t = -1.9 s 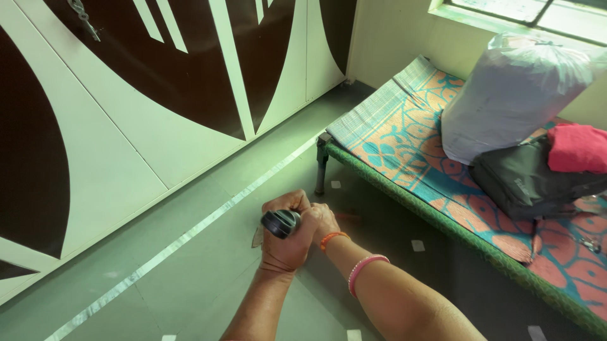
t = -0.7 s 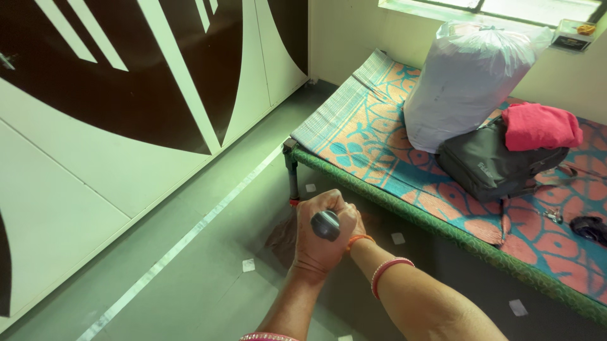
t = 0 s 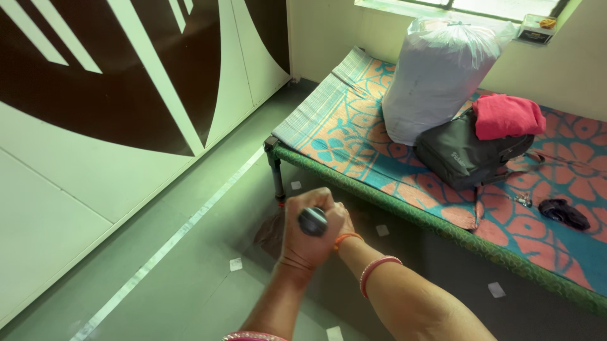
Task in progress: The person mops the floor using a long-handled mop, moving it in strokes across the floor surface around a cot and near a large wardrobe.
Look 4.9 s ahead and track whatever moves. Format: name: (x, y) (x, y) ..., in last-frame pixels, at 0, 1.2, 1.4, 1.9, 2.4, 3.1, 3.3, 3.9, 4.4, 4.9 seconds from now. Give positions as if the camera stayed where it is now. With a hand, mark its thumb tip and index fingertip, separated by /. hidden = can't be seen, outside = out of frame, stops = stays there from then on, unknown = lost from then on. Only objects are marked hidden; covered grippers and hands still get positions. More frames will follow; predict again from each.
long-handled cloth mop: (315, 222) (348, 246) (335, 225) (322, 238) (334, 290) (412, 296) (422, 284) (438, 297) (505, 327) (521, 300)
left hand: (339, 209)/(324, 218) (356, 284)/(341, 289) (327, 251)/(322, 250) (292, 270)/(288, 276) outside outside outside outside outside outside
right hand: (299, 223)/(302, 224) (349, 240)/(346, 230) (341, 218)/(337, 213) (336, 227)/(331, 222) (342, 281)/(336, 275) (401, 285)/(399, 275) (407, 273)/(406, 266) (417, 280)/(411, 275) (458, 310)/(450, 301) (472, 286)/(466, 283)

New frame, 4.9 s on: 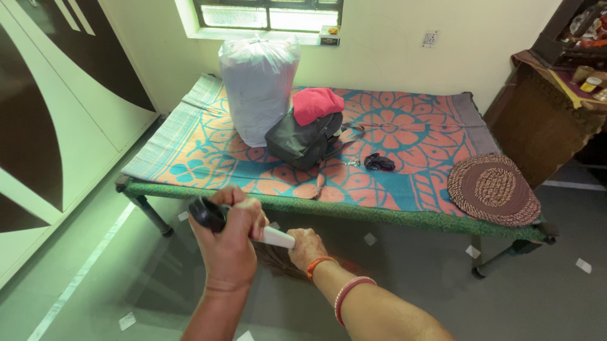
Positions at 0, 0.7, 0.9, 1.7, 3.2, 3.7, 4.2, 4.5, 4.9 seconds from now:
long-handled cloth mop: (281, 239) (319, 207) (319, 219) (229, 340) (187, 321) outside (122, 340) (121, 328) outside
left hand: (254, 202)/(246, 218) (319, 164)/(314, 180) (322, 181)/(316, 197) outside (148, 279)/(140, 306) outside (14, 332)/outside (22, 313)/outside outside
right hand: (292, 243)/(289, 243) (318, 218)/(314, 216) (318, 228)/(313, 226) (249, 321)/(239, 316) (199, 323)/(202, 314) outside (142, 339)/(146, 329) (134, 331)/(144, 323) outside

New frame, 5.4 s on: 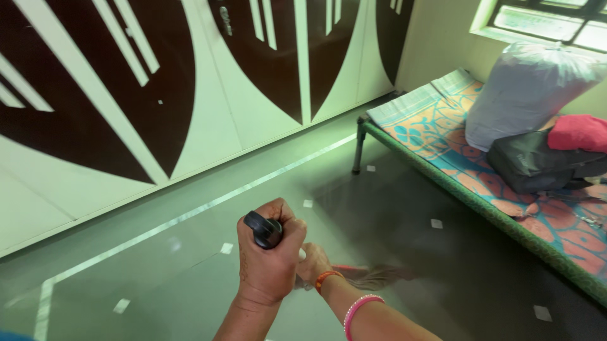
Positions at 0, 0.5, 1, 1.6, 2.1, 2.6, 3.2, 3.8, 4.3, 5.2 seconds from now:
long-handled cloth mop: (301, 254) (268, 281) (263, 233) (248, 203) (211, 244) (185, 274) (173, 251) (148, 287) outside (114, 300)
left hand: (299, 223)/(287, 239) (245, 268)/(230, 287) (244, 189)/(231, 206) (224, 146)/(218, 163) (171, 182)/(159, 205) (123, 224)/(113, 250) (113, 205)/(105, 226) (68, 264)/(54, 294) outside (4, 268)/outside
right hand: (287, 258)/(291, 256) (260, 282)/(266, 274) (251, 237)/(260, 236) (252, 219)/(257, 219) (232, 258)/(228, 259) (210, 281)/(210, 280) (187, 259)/(192, 256) (166, 287)/(171, 284) outside (143, 294)/(146, 291)

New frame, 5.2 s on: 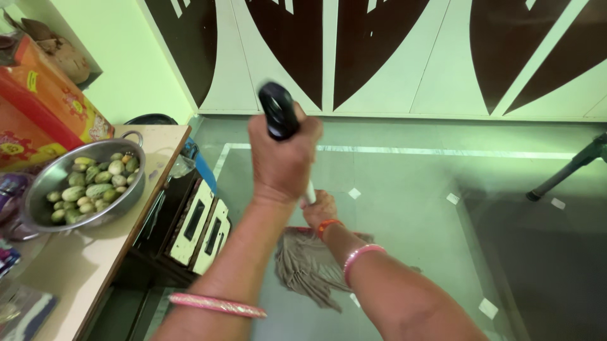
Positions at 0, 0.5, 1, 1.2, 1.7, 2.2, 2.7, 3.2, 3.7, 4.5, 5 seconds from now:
long-handled cloth mop: (309, 193) (312, 183) (309, 245) (318, 274) (416, 300) (457, 256) (456, 259) outside outside outside outside
left hand: (315, 124)/(304, 144) (325, 107)/(315, 126) (312, 187)/(298, 210) (329, 231)/(310, 257) (566, 290)/(540, 319) outside/(602, 221) outside/(592, 232) outside outside outside outside
right hand: (304, 200)/(306, 199) (308, 195)/(309, 195) (311, 241)/(314, 238) (319, 263)/(321, 260) (391, 274)/(399, 275) (418, 247)/(425, 249) (416, 249)/(423, 251) (438, 316)/(445, 317) outside (570, 333)/(579, 340) (555, 332)/(564, 333)

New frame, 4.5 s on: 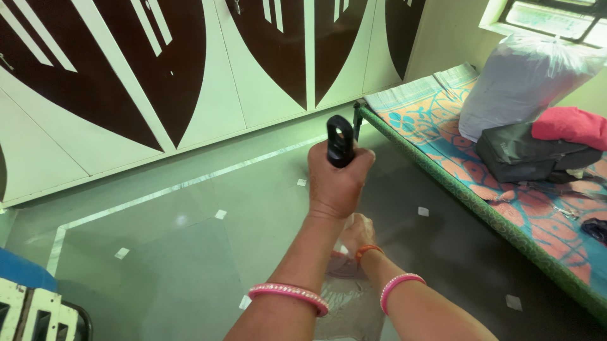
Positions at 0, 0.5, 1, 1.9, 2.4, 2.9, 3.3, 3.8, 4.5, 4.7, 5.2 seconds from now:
long-handled cloth mop: (349, 221) (345, 223) (346, 282) (455, 340) (467, 273) (465, 313) outside outside outside outside outside
left hand: (370, 153)/(361, 166) (365, 149)/(354, 167) (375, 246)/(359, 261) outside (574, 205)/(549, 225) (606, 283)/(579, 308) outside outside outside outside outside
right hand: (329, 222)/(341, 225) (329, 227)/(340, 227) (338, 276)/(342, 270) (418, 322)/(415, 316) (429, 285)/(425, 277) (425, 309)/(421, 303) outside outside outside/(553, 335) (551, 323)/(541, 315) outside

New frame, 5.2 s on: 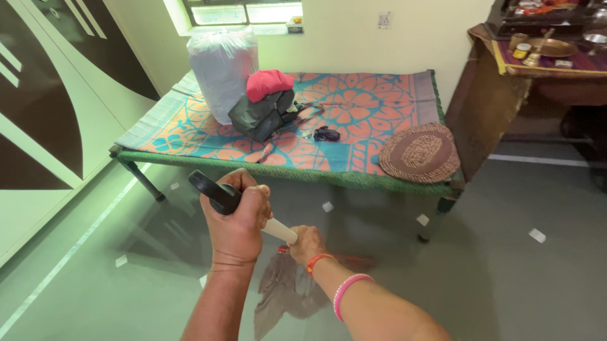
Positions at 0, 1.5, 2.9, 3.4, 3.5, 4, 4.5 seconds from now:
long-handled cloth mop: (282, 231) (379, 203) (446, 324) (469, 296) (464, 279) (479, 238) (525, 268)
left hand: (258, 185)/(252, 203) (400, 147)/(390, 162) outside (558, 282)/(535, 293) (552, 252)/(533, 267) (562, 192)/(548, 207) outside
right hand: (293, 243)/(289, 241) (368, 214)/(364, 213) (414, 299)/(420, 286) (421, 280)/(426, 274) (425, 272)/(425, 265) (435, 241)/(433, 238) (462, 260)/(457, 256)

